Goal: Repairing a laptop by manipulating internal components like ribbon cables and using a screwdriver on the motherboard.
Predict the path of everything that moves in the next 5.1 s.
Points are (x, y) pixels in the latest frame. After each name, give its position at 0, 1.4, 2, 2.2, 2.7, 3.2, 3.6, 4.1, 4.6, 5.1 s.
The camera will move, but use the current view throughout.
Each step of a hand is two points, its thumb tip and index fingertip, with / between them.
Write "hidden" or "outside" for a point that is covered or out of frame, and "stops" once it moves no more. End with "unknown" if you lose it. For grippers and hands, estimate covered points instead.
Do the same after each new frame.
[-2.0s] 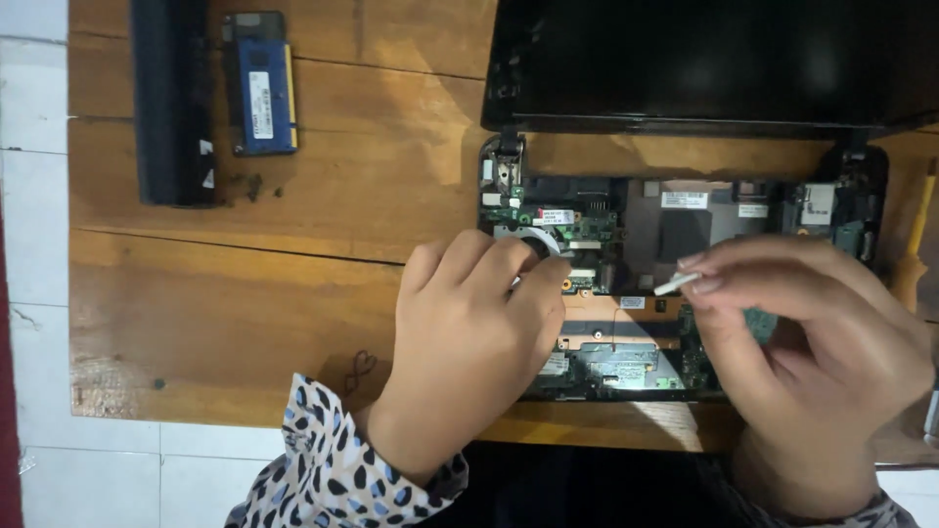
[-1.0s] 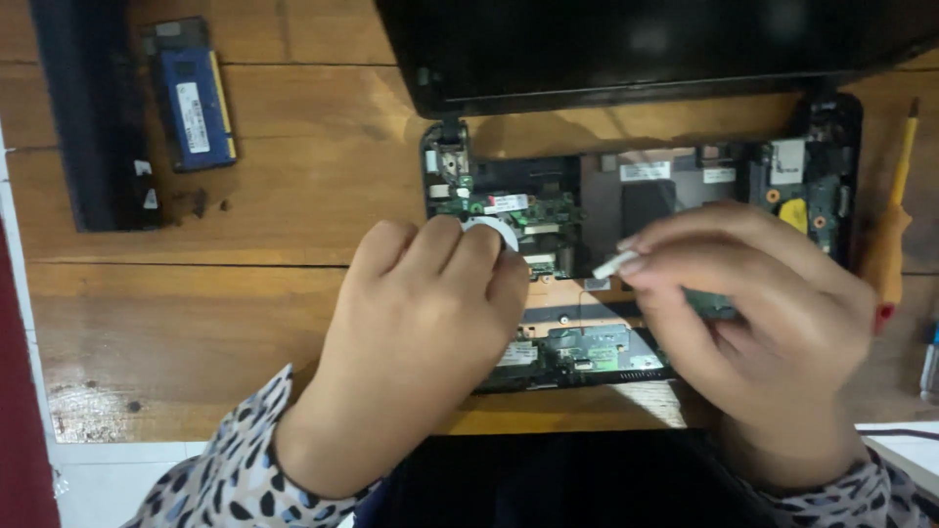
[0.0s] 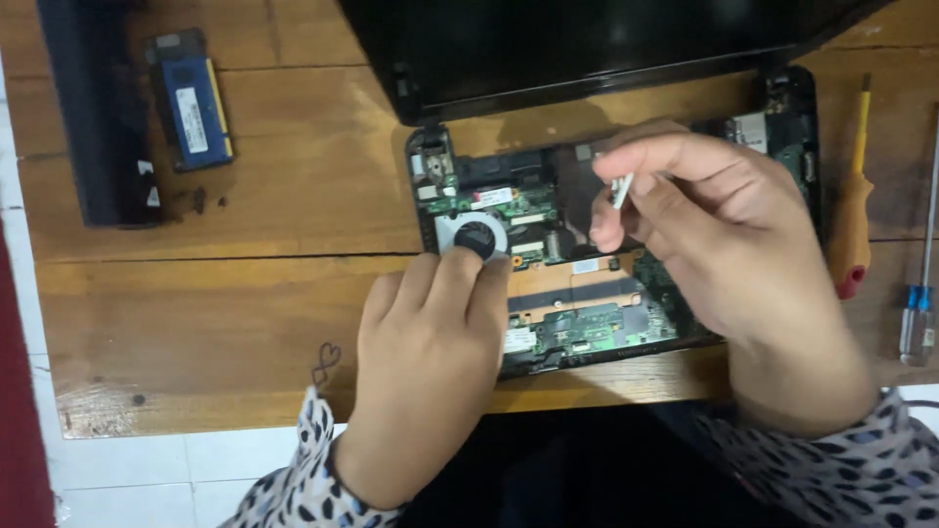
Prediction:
short white ribbon cable: (621, 189) hidden (582, 163) (574, 196) (557, 216) (546, 215) (531, 237) stops
left hand: (489, 270)/(500, 258) (468, 263)/(484, 253) (503, 290)/(500, 266) (529, 260)/(548, 218) (529, 208)/(531, 240) (519, 215)/(508, 221) (492, 232)/(496, 255) (494, 236)/(479, 263) (495, 228)/(482, 244) (497, 230)/(468, 244)
right hand: (638, 175)/(597, 167) (521, 226)/(532, 221) (586, 175)/(560, 156) (589, 205)/(567, 140) (566, 228)/(546, 189) (546, 230)/(540, 206) (549, 233)/(534, 232) (549, 230)/(531, 227) (552, 225)/(537, 231) (550, 223)/(535, 234)

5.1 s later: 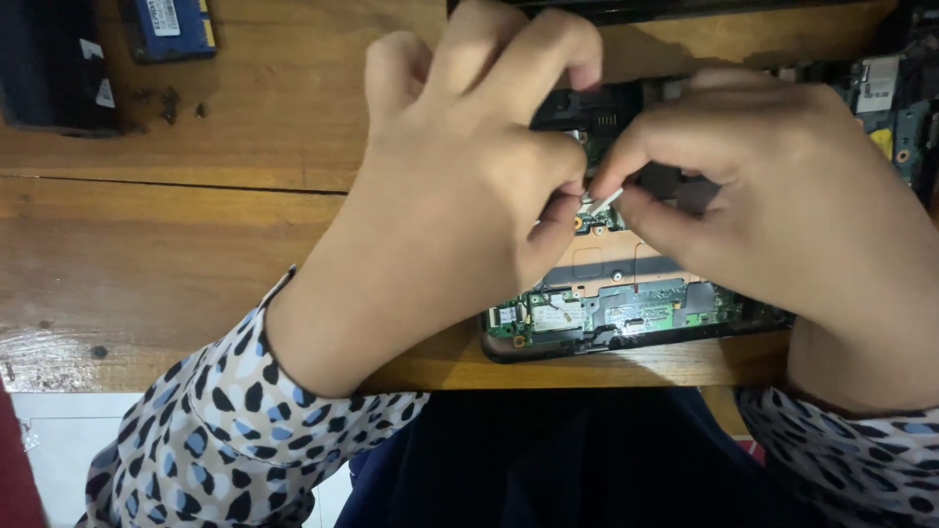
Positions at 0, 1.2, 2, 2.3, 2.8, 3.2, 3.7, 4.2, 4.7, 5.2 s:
left hand: (569, 184)/(532, 200) (571, 180)/(540, 195) (563, 132)/(564, 174) (558, 179)/(559, 182) (595, 133)/(565, 167) (567, 105)/(593, 127) (566, 126)/(572, 158) (582, 157)/(549, 187) (571, 128)/(555, 175) (578, 165)/(553, 187)
right hand: (627, 181)/(608, 194) (612, 175)/(611, 190) (614, 177)/(613, 180) (611, 179)/(616, 182) (611, 183)/(627, 174) (625, 178)/(638, 169) (619, 182)/(636, 177) (611, 222)/(627, 206) (625, 199)/(640, 191) (620, 198)/(632, 201)

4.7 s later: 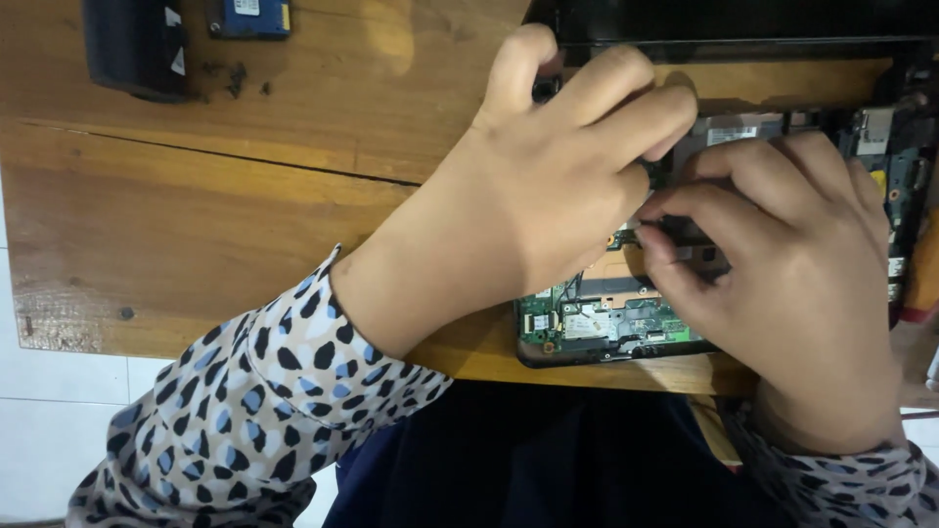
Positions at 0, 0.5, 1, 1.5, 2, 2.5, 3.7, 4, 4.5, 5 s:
short white ribbon cable: (635, 220) (636, 213) (637, 206) (638, 198) (637, 189) (649, 185) (639, 189) (638, 187) (634, 196) (632, 184)
left hand: (625, 146)/(603, 187) (628, 179)/(600, 197) (629, 174)/(612, 203) (640, 180)/(607, 178) (632, 158)/(598, 172) (659, 159)/(615, 169) (617, 155)/(598, 186) (618, 151)/(597, 182) (620, 160)/(608, 190) (619, 177)/(617, 184)
right hand: (652, 215)/(668, 209) (648, 214)/(660, 217) (651, 218)/(668, 222) (653, 186)/(659, 179) (646, 177)/(655, 167) (665, 170)/(666, 169) (658, 165)/(686, 195) (700, 162)/(682, 207) (689, 160)/(665, 199) (658, 185)/(655, 172)

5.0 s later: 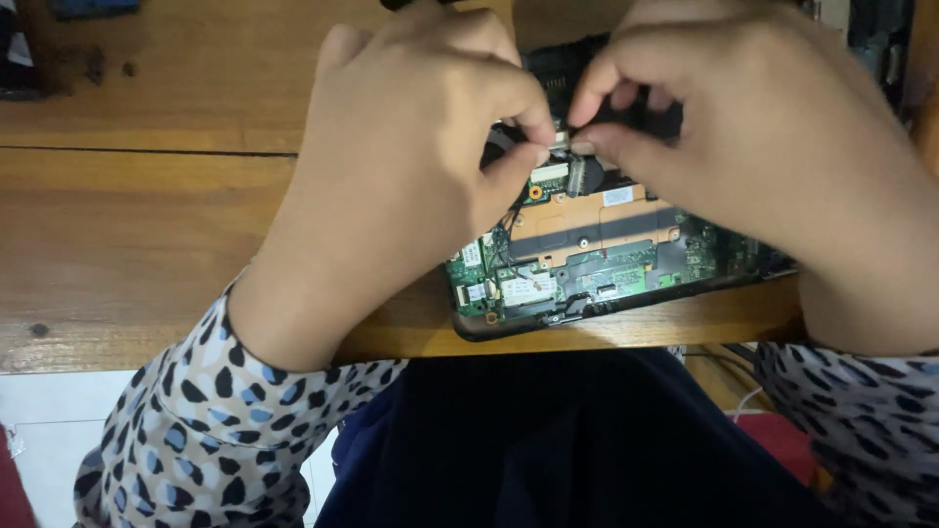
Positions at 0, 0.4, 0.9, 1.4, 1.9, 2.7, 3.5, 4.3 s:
left hand: (538, 137)/(536, 146) (535, 131)/(517, 150) (527, 141)/(526, 146) (468, 99)/(511, 137) (513, 131)/(521, 148) (498, 136)/(518, 154) (496, 130)/(510, 181) (515, 133)/(510, 157)
right hand: (592, 135)/(585, 121) (601, 130)/(606, 133) (601, 130)/(595, 120) (600, 108)/(610, 119) (599, 135)/(602, 135) (631, 120)/(603, 118) (595, 158)/(597, 160) (599, 157)/(599, 158)

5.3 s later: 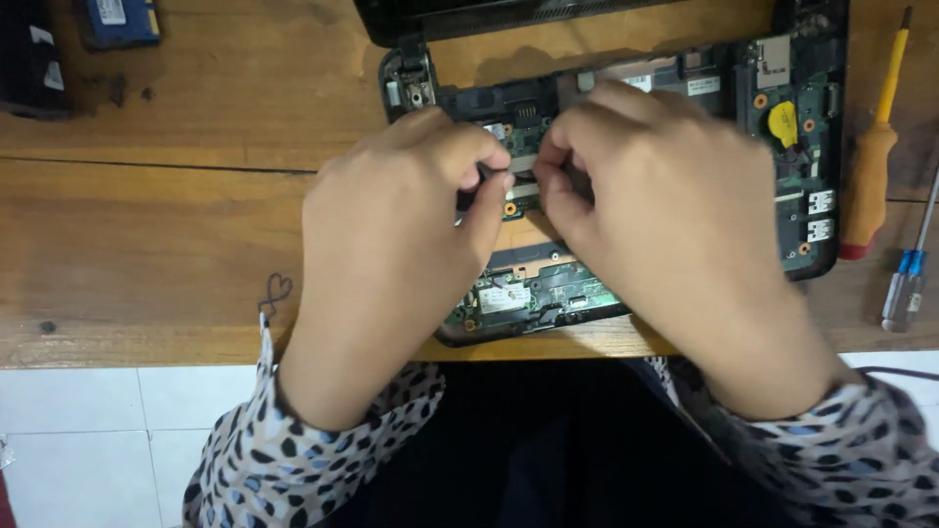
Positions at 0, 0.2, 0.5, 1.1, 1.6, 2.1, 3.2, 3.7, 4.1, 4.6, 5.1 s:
left hand: (492, 179)/(496, 178) (488, 175)/(490, 185) (489, 171)/(495, 188) (495, 165)/(497, 177) (483, 163)/(473, 202) (488, 161)/(478, 188) (486, 160)/(474, 194) (494, 160)/(476, 180) (497, 160)/(477, 182) (494, 165)/(482, 184) (497, 164)/(494, 163)
right hand: (562, 163)/(572, 175) (561, 154)/(568, 175) (551, 160)/(566, 158) (572, 136)/(561, 160) (568, 147)/(562, 158) (573, 163)/(562, 157) (566, 174)/(555, 167) (562, 174)/(557, 168) (565, 176)/(559, 168) (565, 176)/(553, 166) (558, 171)/(550, 163)

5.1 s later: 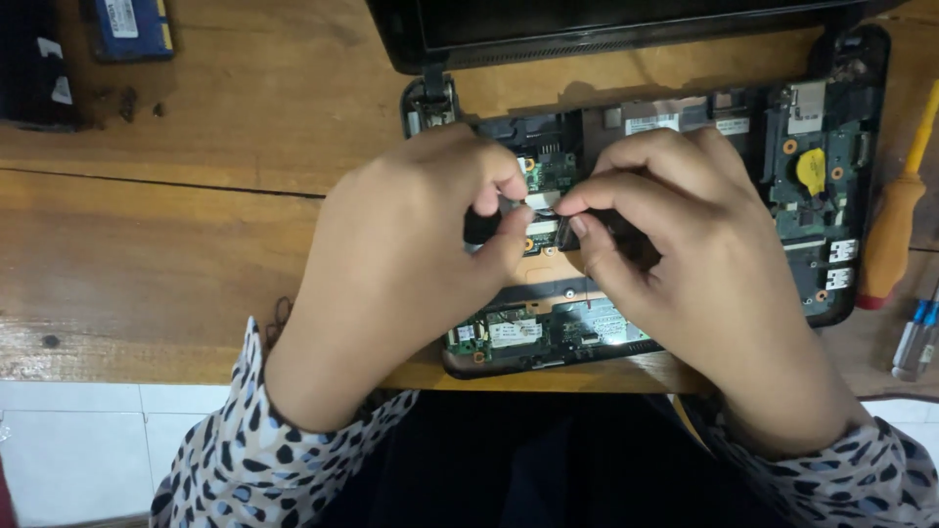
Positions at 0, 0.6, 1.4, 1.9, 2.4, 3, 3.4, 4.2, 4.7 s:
short white ribbon cable: (541, 201) (541, 200) (540, 207) (543, 204) (549, 203) (536, 233) hidden hidden hidden
left hand: (514, 206)/(510, 205) (513, 200)/(512, 217) (501, 205)/(497, 239) (510, 195)/(490, 234) (520, 194)/(499, 224) (506, 221)/(516, 226) (501, 221)/(505, 231) (481, 217)/(486, 232) (483, 220)/(495, 225)
right hand: (576, 215)/(568, 206) (573, 216)/(569, 205) (582, 187)/(579, 195) (582, 189)/(574, 193) (580, 195)/(580, 196) (557, 272)/(566, 237) (566, 252)/(563, 235) (578, 227)/(579, 223) (580, 238)/(576, 224)

